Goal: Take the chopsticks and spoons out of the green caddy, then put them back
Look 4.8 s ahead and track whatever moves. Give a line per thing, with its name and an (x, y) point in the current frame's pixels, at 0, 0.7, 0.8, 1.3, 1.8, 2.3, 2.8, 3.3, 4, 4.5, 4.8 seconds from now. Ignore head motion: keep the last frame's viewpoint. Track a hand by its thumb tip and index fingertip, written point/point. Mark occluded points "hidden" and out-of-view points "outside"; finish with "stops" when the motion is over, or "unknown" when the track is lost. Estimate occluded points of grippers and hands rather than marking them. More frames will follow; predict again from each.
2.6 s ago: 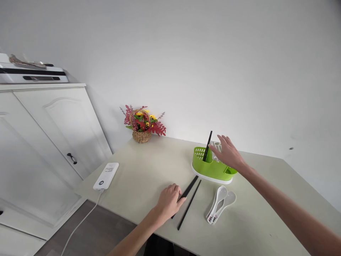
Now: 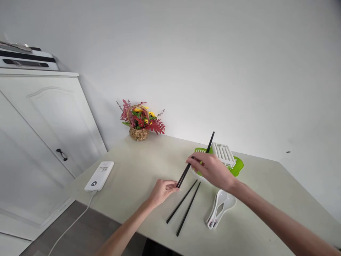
pair of black chopsticks: (184, 174) (206, 149) stops
pair of black chopsticks: (185, 205) (185, 205) (185, 205) (185, 205) (186, 195) (184, 189) (197, 186) (198, 189) (197, 189) (198, 190) (199, 193)
left hand: (180, 189)/(179, 186) (175, 181)/(174, 185) (175, 181)/(174, 186) (178, 186)/(176, 191) (181, 205)/(182, 202) (175, 198)/(179, 198) (198, 195)/(197, 194) (198, 204)/(198, 202) (194, 208)/(196, 205) (195, 210)/(196, 207) (196, 212)/(196, 209)
right hand: (190, 157)/(194, 166) (207, 131)/(208, 139) (205, 133)/(207, 140) (205, 151)/(202, 149) (208, 169)/(203, 170) (210, 172)/(207, 175) (203, 172)/(201, 175) (205, 175)/(206, 182) (203, 177)/(211, 189) (205, 177)/(211, 191) (208, 180)/(214, 194)

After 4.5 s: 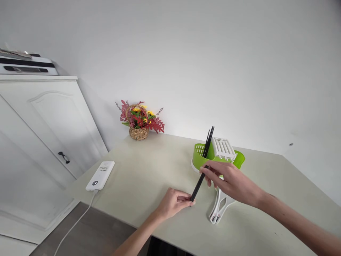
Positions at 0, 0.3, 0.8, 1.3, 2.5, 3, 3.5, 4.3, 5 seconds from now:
pair of black chopsticks: (198, 185) (199, 188) (201, 187) (216, 134) hidden hidden hidden hidden hidden
white soup spoon: (225, 206) (225, 206) (225, 206) (225, 206) (225, 206) (225, 206) (244, 211) (216, 140) (209, 156)
left hand: (196, 205)/(197, 202) (197, 206)/(197, 204) (197, 205)/(195, 203) (192, 197)/(193, 201) stops
right hand: (203, 169)/(210, 183) (206, 172)/(213, 186) (210, 169)/(215, 181) (222, 120)/(225, 128) (233, 181)/(231, 183) (233, 192)/(235, 195) (249, 196)/(254, 204) (231, 139)/(230, 137) (216, 156)/(211, 157)

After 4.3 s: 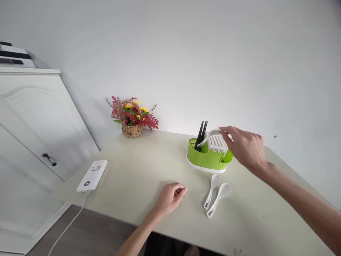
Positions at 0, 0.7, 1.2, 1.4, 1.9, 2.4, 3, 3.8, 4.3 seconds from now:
white soup spoon: (210, 134) (203, 150) (203, 150) (203, 150) (203, 150) (203, 150) (203, 150) hidden hidden
white soup spoon: (220, 197) (220, 197) (220, 197) (220, 197) (220, 197) (230, 193) (212, 129) (194, 145) (194, 146)
right hand: (224, 132)/(223, 131) (210, 150)/(205, 151) (210, 153)/(205, 149) (221, 159)/(214, 152) (228, 184)/(227, 183) (233, 178)/(235, 184) (225, 125)/(225, 125) (204, 147)/(199, 147) (200, 148)/(195, 146)

